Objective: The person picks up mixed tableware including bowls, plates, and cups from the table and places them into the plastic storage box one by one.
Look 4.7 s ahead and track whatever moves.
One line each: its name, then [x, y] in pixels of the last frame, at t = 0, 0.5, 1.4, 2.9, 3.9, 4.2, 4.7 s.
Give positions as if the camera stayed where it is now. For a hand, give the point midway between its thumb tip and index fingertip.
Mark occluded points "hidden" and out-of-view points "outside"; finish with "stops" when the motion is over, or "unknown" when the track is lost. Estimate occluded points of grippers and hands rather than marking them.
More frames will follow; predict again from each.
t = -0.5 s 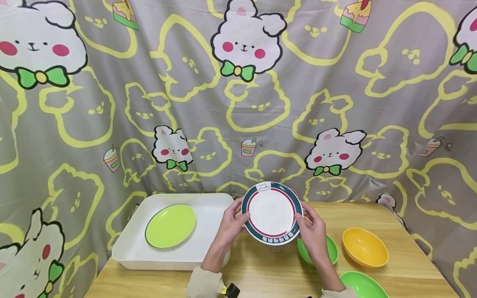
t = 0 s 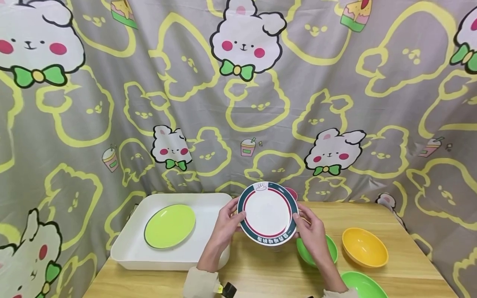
white plate with teal rim: [268, 213] [257, 207] [221, 206] [176, 216] [169, 222] stops
left hand: [245, 205] [234, 201] [197, 198] [152, 210] [148, 225] stops
right hand: [297, 210] [298, 210] [311, 210] [354, 235] [373, 240] [374, 241] [378, 239]

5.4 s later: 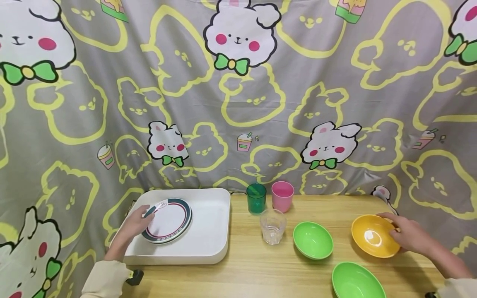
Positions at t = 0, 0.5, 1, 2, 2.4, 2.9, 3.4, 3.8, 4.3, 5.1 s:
yellow bowl: [376, 236] [380, 230] [377, 217] [368, 205] [358, 203] [350, 202] [341, 203] [332, 205] [317, 210] [295, 211]
left hand: [148, 212] [161, 201] [171, 192] [182, 186] [186, 186] [192, 186] [202, 187] [209, 189] [219, 193] [237, 198]
right hand: [387, 225] [395, 221] [397, 215] [391, 204] [381, 202] [373, 200] [363, 201] [354, 203] [338, 206] [314, 207]

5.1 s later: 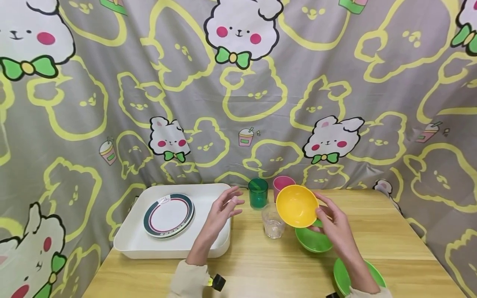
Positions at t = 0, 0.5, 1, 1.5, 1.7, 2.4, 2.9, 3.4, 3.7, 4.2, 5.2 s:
yellow bowl: [297, 206] [286, 209] [277, 213] [272, 217] [271, 216] [240, 205] [223, 199] [216, 197] [214, 196] [210, 201] [209, 203]
green bowl: [347, 279] [347, 279] [347, 279] [347, 279] [347, 279] [347, 279] [347, 279] [347, 279] [347, 279] [347, 279] [360, 285]
left hand: [239, 193] [249, 195] [260, 200] [262, 205] [261, 204] [230, 195] [213, 191] [205, 191] [202, 191] [198, 197] [196, 200]
right hand: [316, 202] [305, 203] [295, 207] [291, 209] [289, 209] [305, 213] [320, 226] [339, 238] [346, 246] [348, 259] [354, 268]

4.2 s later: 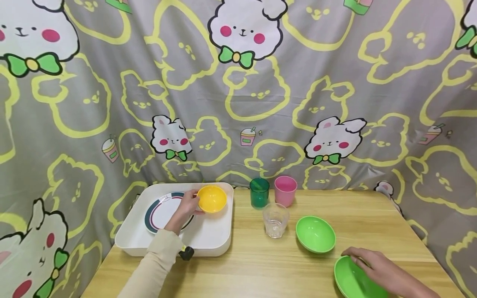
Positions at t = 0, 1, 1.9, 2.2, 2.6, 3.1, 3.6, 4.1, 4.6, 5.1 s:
green bowl: [358, 279] [362, 283] [372, 268] [368, 250] [362, 236] [348, 226] [338, 219] [329, 216] [318, 215] [308, 219]
left hand: [200, 196] [198, 199] [200, 193] [204, 191] [210, 189] [217, 192] [226, 193] [237, 196] [248, 201] [258, 204]
right hand: [348, 260] [354, 268] [373, 243] [378, 229] [376, 220] [361, 212] [352, 206] [342, 204] [328, 204] [317, 207]

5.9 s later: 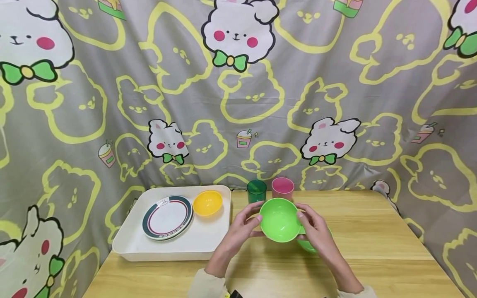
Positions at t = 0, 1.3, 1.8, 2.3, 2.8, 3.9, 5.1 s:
green bowl: [280, 219] [256, 207] [234, 196] [217, 192] [207, 195] [205, 200] [205, 201]
green bowl: [308, 244] [308, 244] [308, 244] [308, 244] [308, 244] [309, 236] [322, 230]
left hand: [264, 210] [245, 201] [223, 193] [205, 190] [197, 193] [194, 201] [190, 194]
right hand: [297, 210] [293, 207] [303, 210] [309, 219] [311, 224] [316, 225] [333, 218]

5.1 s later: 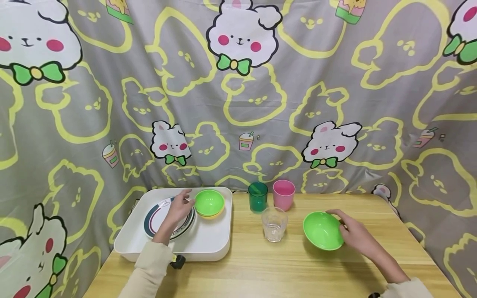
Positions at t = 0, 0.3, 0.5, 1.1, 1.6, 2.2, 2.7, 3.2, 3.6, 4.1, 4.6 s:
green bowl: [323, 231] [327, 225] [327, 223] [323, 211] [314, 204] [307, 196] [300, 196] [285, 203] [276, 207] [271, 210] [266, 213]
left hand: [192, 195] [192, 192] [194, 191] [205, 188] [217, 185] [230, 186] [237, 190] [245, 196] [254, 200] stops
right hand: [334, 220] [339, 214] [341, 212] [341, 203] [334, 196] [327, 192] [319, 192] [304, 197] [294, 200] [287, 203] [282, 204]

